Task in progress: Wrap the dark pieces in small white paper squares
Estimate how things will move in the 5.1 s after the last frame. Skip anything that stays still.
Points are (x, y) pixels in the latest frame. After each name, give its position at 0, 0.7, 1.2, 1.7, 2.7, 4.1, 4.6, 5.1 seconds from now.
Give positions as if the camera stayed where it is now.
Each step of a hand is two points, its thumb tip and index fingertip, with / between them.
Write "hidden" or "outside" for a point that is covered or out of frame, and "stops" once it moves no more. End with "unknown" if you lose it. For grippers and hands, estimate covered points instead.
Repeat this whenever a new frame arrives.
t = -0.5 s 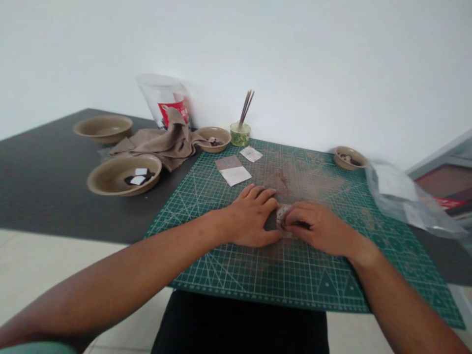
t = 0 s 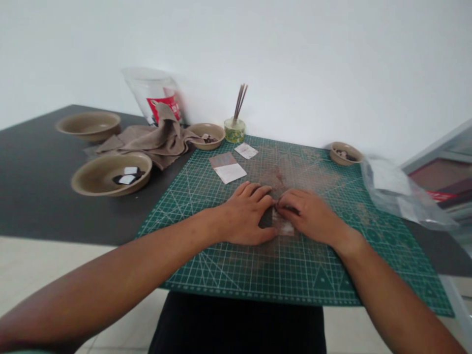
small dark piece: (277, 207) (278, 205) (286, 223) (274, 209) (282, 228) (289, 222) (286, 214) (283, 216)
right hand: (283, 213)/(283, 215) (284, 212)/(284, 214) (285, 224)/(286, 226) (282, 215)/(282, 216) (285, 228)/(286, 230) (288, 224)/(290, 227) (291, 219)/(292, 222) (289, 221)/(287, 224)

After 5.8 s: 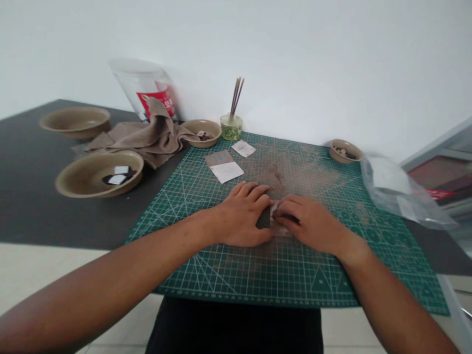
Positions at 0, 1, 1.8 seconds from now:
small dark piece: (274, 215) (287, 219) (285, 219)

